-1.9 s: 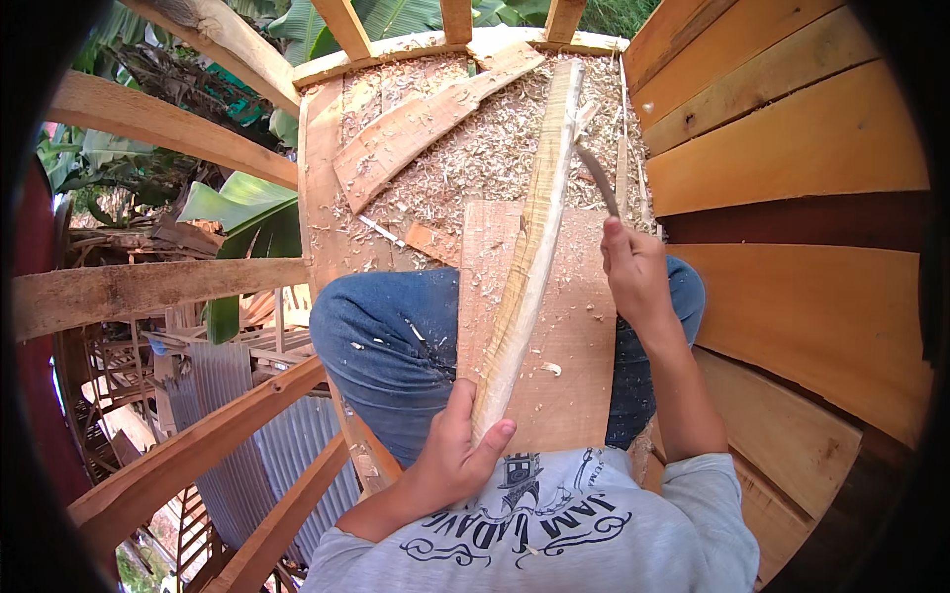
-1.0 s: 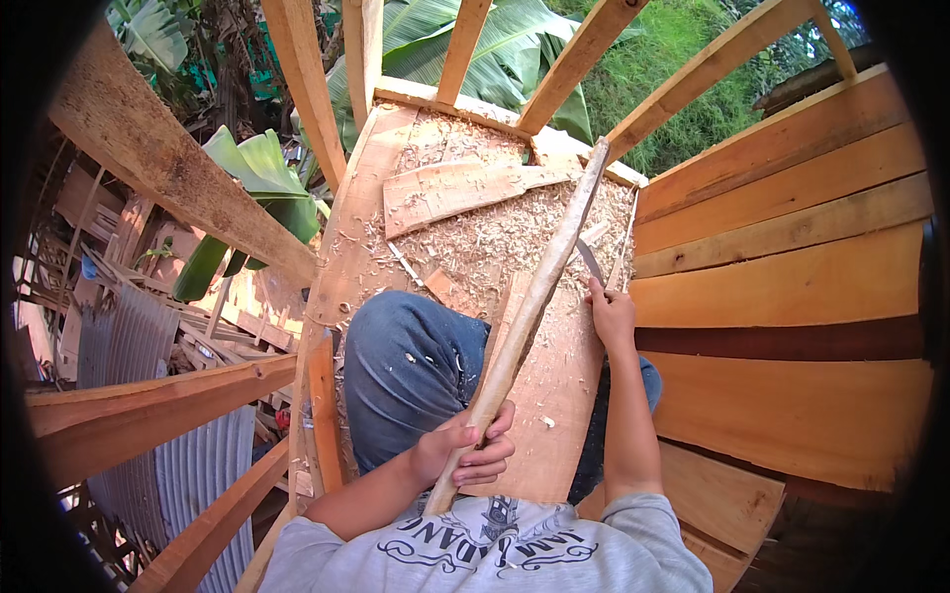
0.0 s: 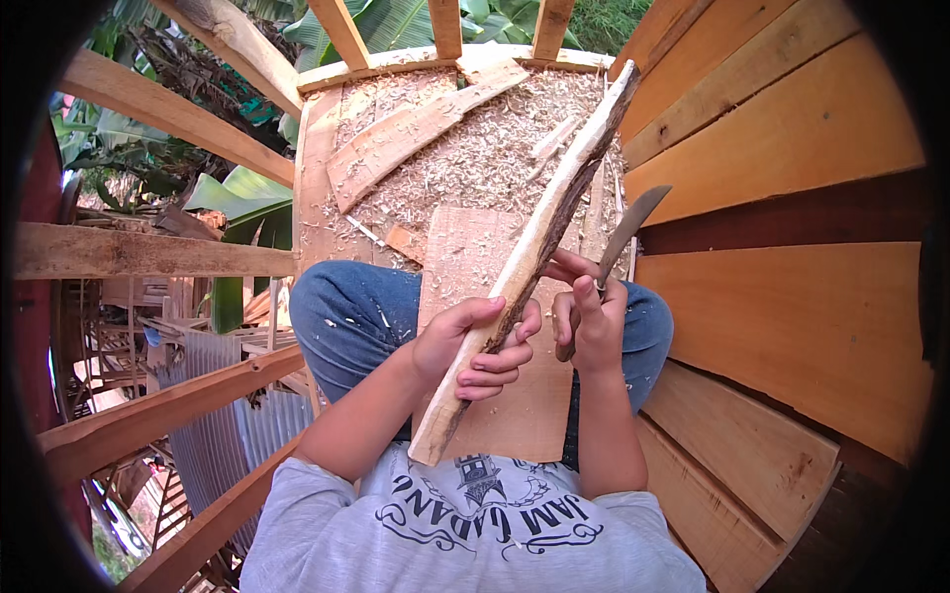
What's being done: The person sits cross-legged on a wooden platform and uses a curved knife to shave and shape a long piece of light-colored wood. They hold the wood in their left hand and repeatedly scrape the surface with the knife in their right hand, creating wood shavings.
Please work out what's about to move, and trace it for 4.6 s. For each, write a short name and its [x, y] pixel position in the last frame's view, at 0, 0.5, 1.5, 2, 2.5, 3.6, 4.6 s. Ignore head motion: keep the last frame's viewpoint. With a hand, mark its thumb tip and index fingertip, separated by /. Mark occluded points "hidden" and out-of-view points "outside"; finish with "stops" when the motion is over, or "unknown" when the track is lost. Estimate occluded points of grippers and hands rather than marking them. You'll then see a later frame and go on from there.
long pale wooden stick: [539, 242] [621, 274] [593, 250] [607, 281] [518, 220] [604, 246] [593, 257]
curved knife: [616, 249] [677, 282] [531, 346] [626, 300] [624, 306] [537, 354] [584, 298]
left hand: [501, 293]/[523, 335] [522, 336]/[543, 359] [496, 394]/[494, 397] [500, 428]/[490, 436] [474, 395]/[470, 406] [467, 414]/[460, 392] [465, 414]/[459, 392]
right hand: [574, 271]/[553, 260] [624, 278]/[620, 282] [531, 361]/[563, 364] [622, 305]/[627, 320] [603, 327]/[594, 341] [535, 373]/[594, 369] [554, 345]/[590, 340]

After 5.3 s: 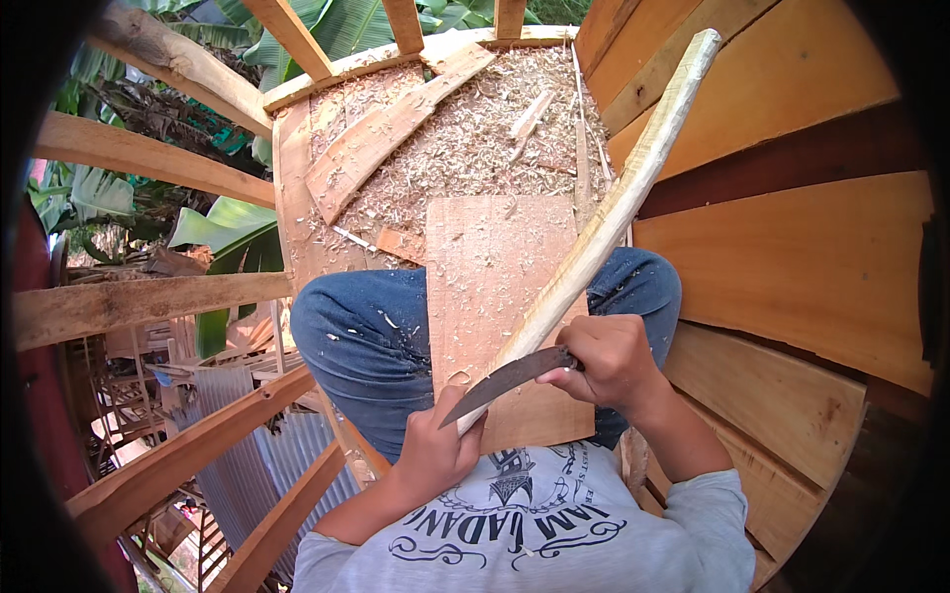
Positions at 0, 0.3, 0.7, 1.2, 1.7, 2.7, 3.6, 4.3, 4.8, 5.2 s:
long pale wooden stick: [601, 234] [601, 231] [578, 222] [567, 226] [570, 221] [550, 213] [551, 218] [526, 203] [555, 216] [560, 214]
curved knife: [527, 369] [521, 366] [580, 270] [577, 260] [573, 265] [565, 242] [553, 252] [551, 230] [552, 238] [531, 288]
left hand: [480, 412]/[471, 387] [474, 407]/[463, 385] [465, 400]/[462, 383] [463, 397]/[457, 376] [460, 397]/[455, 374] [464, 397]/[456, 376] [460, 398]/[455, 373] [451, 400]/[447, 378] [458, 406]/[449, 386] [460, 398]/[452, 376]
right hand: [554, 339]/[587, 325] [555, 330]/[581, 321] [569, 311]/[581, 309] [564, 304]/[584, 299] [553, 304]/[576, 297] [541, 305]/[556, 304] [547, 285]/[557, 293] [527, 300]/[554, 299] [548, 270]/[565, 270] [533, 305]/[546, 301]

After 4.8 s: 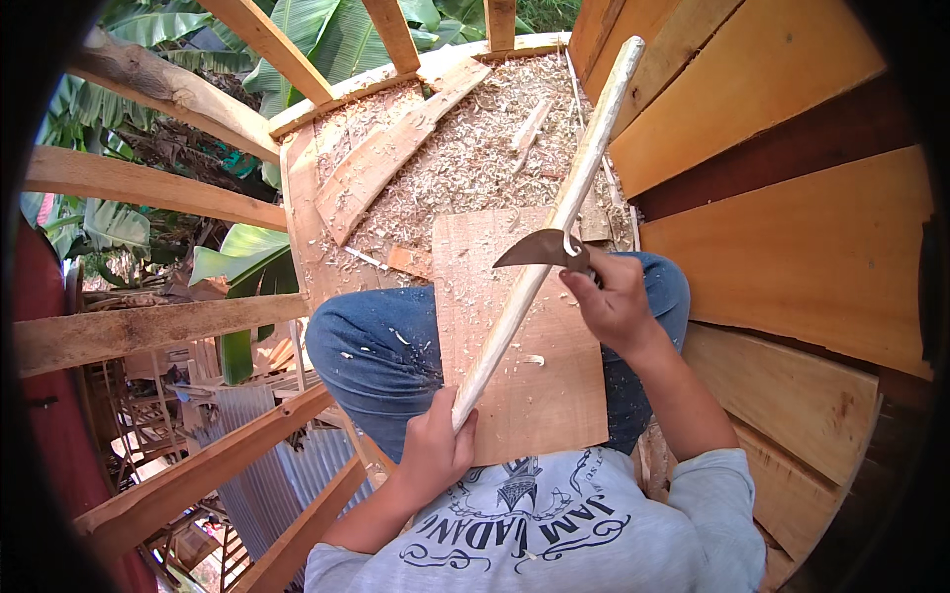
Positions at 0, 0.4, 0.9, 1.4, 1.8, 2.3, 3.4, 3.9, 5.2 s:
long pale wooden stick: [558, 227] [563, 225] [579, 234] [565, 274] [585, 318] [589, 300] [547, 243] [563, 216] [560, 260]
curved knife: [554, 249] [535, 299] [649, 206] [607, 249] [634, 279] [639, 273] [622, 261] [555, 297] [595, 225]
left hand: [472, 416]/[462, 397] [473, 408]/[465, 387] [472, 417]/[462, 401] [514, 430]/[487, 376] [614, 540]/[646, 476] [522, 490]/[548, 450] [535, 390]/[521, 366] [512, 395]/[490, 379] [507, 429]/[490, 414]
right hand: [551, 281]/[569, 280] [537, 316]/[552, 311] [628, 232]/[616, 266] [550, 281]/[547, 276] [575, 304]/[602, 311] [578, 302]/[605, 308] [568, 288]/[574, 302] [555, 321]/[597, 320] [594, 258]/[625, 279]

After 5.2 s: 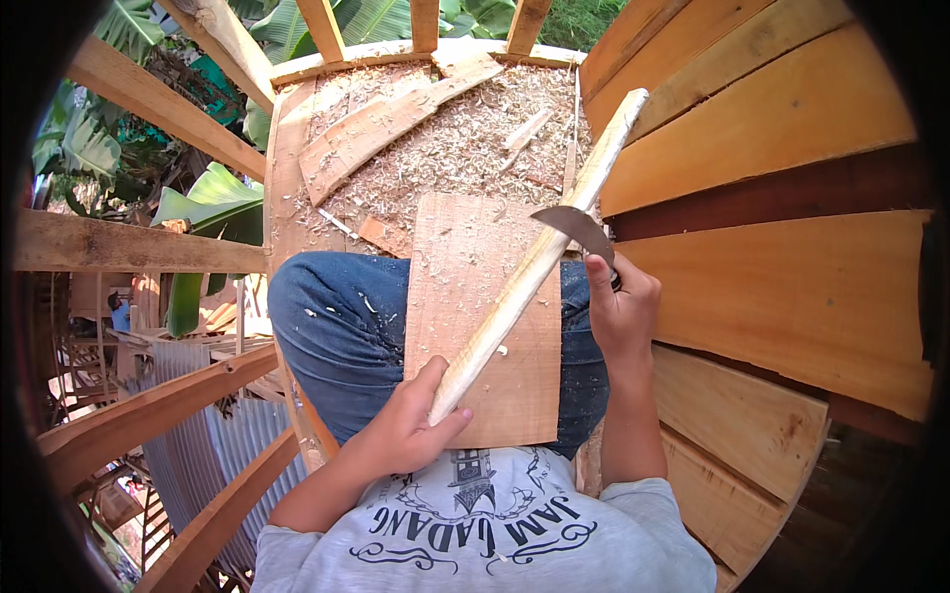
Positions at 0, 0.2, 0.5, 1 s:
long pale wooden stick: [543, 256] [583, 271] [588, 286] [596, 309]
curved knife: [583, 230] [576, 315] [619, 290] [637, 296]
left hand: [466, 414]/[451, 397] [483, 418]/[470, 395] [461, 508]/[485, 341] [422, 275]/[418, 163]
right hand: [579, 259]/[600, 286] [524, 334]/[534, 306] [549, 312]/[551, 300] [581, 309]/[578, 302]

